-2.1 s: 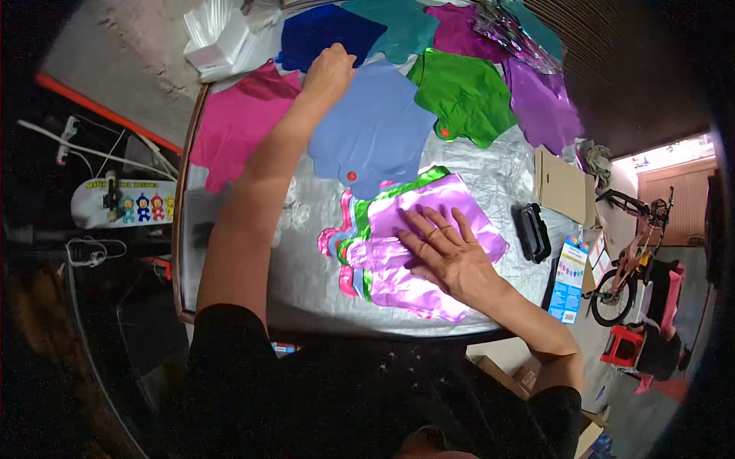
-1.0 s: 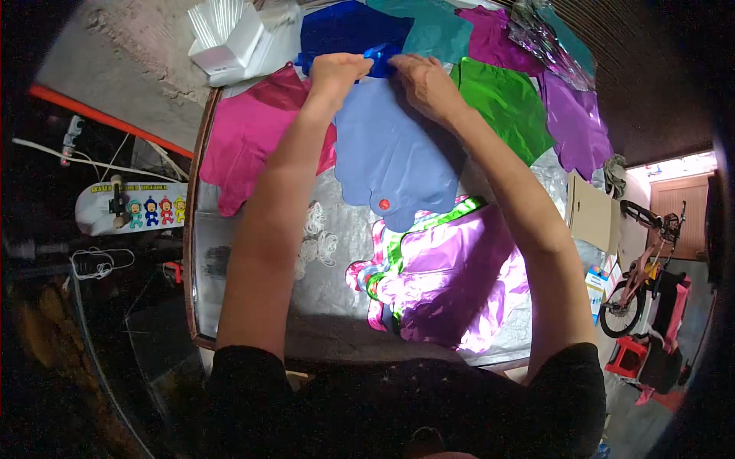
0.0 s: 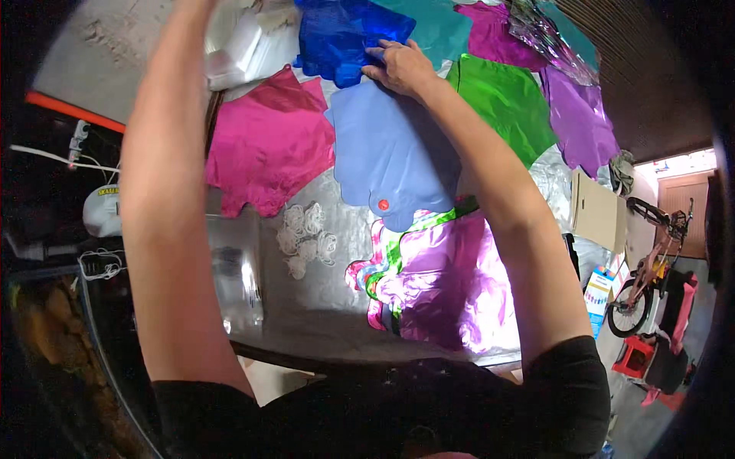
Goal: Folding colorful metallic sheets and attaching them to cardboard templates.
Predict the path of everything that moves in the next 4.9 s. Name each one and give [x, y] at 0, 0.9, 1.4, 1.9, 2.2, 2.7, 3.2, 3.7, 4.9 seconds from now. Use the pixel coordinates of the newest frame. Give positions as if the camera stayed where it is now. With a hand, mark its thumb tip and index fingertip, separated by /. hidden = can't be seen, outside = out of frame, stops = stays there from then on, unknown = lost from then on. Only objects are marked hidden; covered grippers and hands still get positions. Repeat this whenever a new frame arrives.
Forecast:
dark blue foil sheet: [342, 29] [491, 263] [471, 257] [469, 257] [469, 252] [459, 285] stops
left hand: outside [430, 333]/[444, 334] [400, 319]/[410, 311] [401, 315]/[413, 306] [399, 316]/[409, 307] [431, 81]/[433, 75] [436, 54]/[427, 47] [434, 42]/[424, 41] unknown
right hand: [362, 72]/[368, 50] [608, 253]/[551, 251] [522, 293]/[524, 302] [524, 294]/[533, 283] [495, 304]/[499, 283] [529, 287]/[533, 258] [533, 222]/[525, 196] [470, 53]/[458, 36] [418, 57]/[440, 45]

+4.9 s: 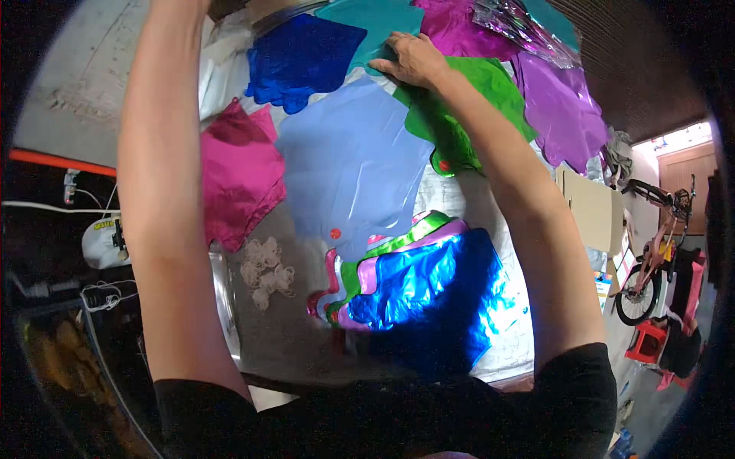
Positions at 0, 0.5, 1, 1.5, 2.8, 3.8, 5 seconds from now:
teal foil sheet: hidden [460, 201] [466, 273] [451, 285] [451, 272] [437, 290] [437, 290]
right hand: [370, 62]/[395, 45] [590, 144]/[506, 179] [521, 275]/[513, 268] [497, 311]/[494, 304] [472, 333]/[476, 304] [490, 136]/[486, 102] [481, 148]/[477, 118]

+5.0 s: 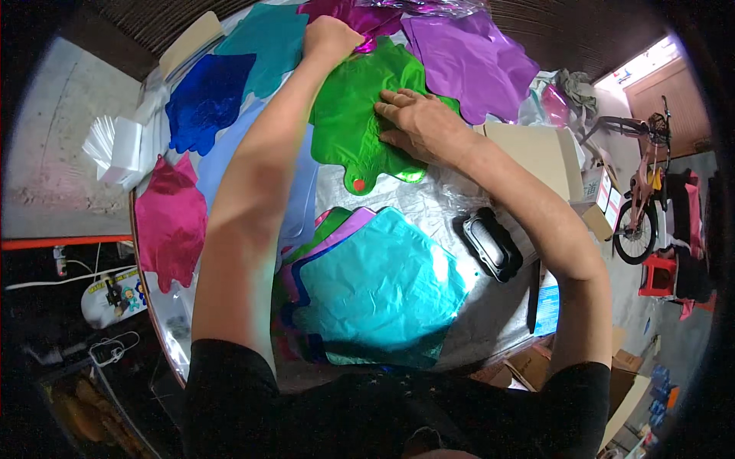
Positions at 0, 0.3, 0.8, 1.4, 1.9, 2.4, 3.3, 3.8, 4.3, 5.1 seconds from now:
magenta foil sheet: [358, 17] [361, 22] [351, 23] [329, 26] [304, 56] [392, 230] [395, 292] [386, 306] [386, 306] [389, 298]
stack of multicolored foil sheets: [322, 239] [322, 239] [322, 239] [322, 239] [322, 239] [322, 239] [322, 239] [322, 239] [322, 239] [373, 269]
left hand: [358, 39]/[347, 35] [363, 43]/[351, 38] [351, 30]/[345, 29] outside outside [359, 299]/[366, 292] [358, 359]/[349, 344] [306, 350]/[292, 331] [288, 318]/[254, 279] [283, 294]/[255, 267]
right hand: [390, 134]/[381, 104] [387, 51]/[366, 34] [383, 46]/[370, 31] [343, 57]/[353, 35] [361, 25]/[339, 35] [458, 149]/[424, 187] [458, 292]/[453, 286] [494, 297]/[485, 264] [498, 280]/[476, 242] [497, 266]/[467, 237]

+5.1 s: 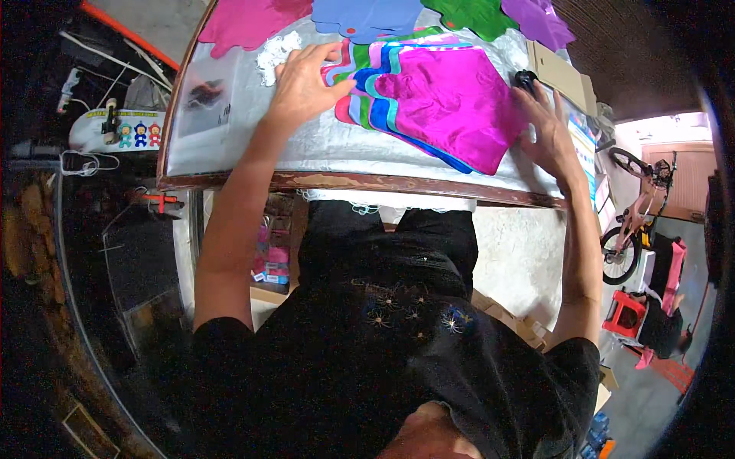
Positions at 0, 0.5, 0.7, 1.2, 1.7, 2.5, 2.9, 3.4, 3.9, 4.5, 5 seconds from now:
magenta foil sheet: [454, 103] [452, 101] [452, 102] [424, 97] [399, 111] [399, 101] stops
stack of multicolored foil sheets: [431, 101] [430, 97] [429, 97] [417, 94] [398, 108] [398, 101] stops
left hand: [349, 82]/[340, 46] [348, 86]/[339, 50] [351, 94]/[342, 52] [350, 96]/[347, 53] [321, 112]/[325, 72] [316, 105]/[327, 65] [322, 106]/[331, 68] [320, 131]/[317, 98] [339, 144]/[331, 118] [324, 134]/[321, 106] [314, 115]/[326, 78]
right hand: [532, 134]/[517, 88] [525, 128]/[508, 83] [524, 128]/[507, 83] [510, 124]/[495, 82] [490, 145]/[483, 95] [483, 123]/[479, 85] [486, 123]/[479, 91] [491, 115]/[479, 88] stops

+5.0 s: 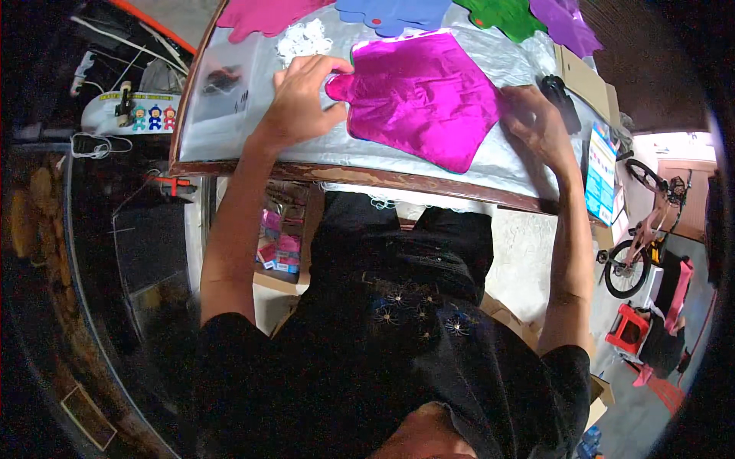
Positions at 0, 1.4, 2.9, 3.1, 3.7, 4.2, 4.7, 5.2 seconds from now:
magenta foil sheet: [419, 98] [424, 97] [427, 95] [429, 95] [421, 74] [419, 85] [423, 96] [421, 94]
left hand: [335, 107]/[350, 69] [344, 102]/[356, 65] [375, 139]/[390, 118] [384, 140]/[400, 124] [399, 135]/[399, 112] [379, 125]/[383, 98] [363, 128]/[366, 100] [353, 121]/[365, 105]
right hand: [512, 119]/[505, 94] [511, 122]/[504, 88] [490, 143]/[470, 115] [493, 144]/[472, 117] [478, 126]/[479, 115] [484, 132]/[482, 120] [491, 140]/[480, 128] [492, 142]/[481, 124]

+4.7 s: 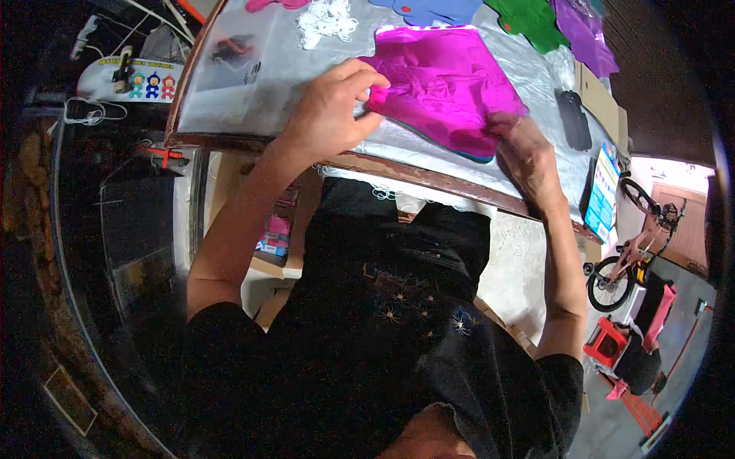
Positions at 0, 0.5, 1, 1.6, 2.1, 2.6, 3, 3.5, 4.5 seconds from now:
magenta foil sheet: [442, 90] [441, 87] [442, 89] [439, 85] [441, 65] [441, 64] [436, 63] [439, 61] [433, 57]
left hand: [377, 115]/[384, 86] [367, 107]/[383, 91] [368, 107]/[382, 96] [374, 105]/[383, 87] [381, 97]/[366, 89] [380, 99]/[356, 99] [379, 97]/[358, 94] [383, 87]/[370, 76] [451, 119]/[460, 109]
right hand: [504, 143]/[494, 129] [504, 145]/[496, 126] [501, 147]/[496, 130] [500, 142]/[496, 130] [497, 137]/[502, 138] [493, 130]/[497, 130] [491, 129]/[500, 129] [490, 125]/[499, 124] [456, 58]/[487, 41]

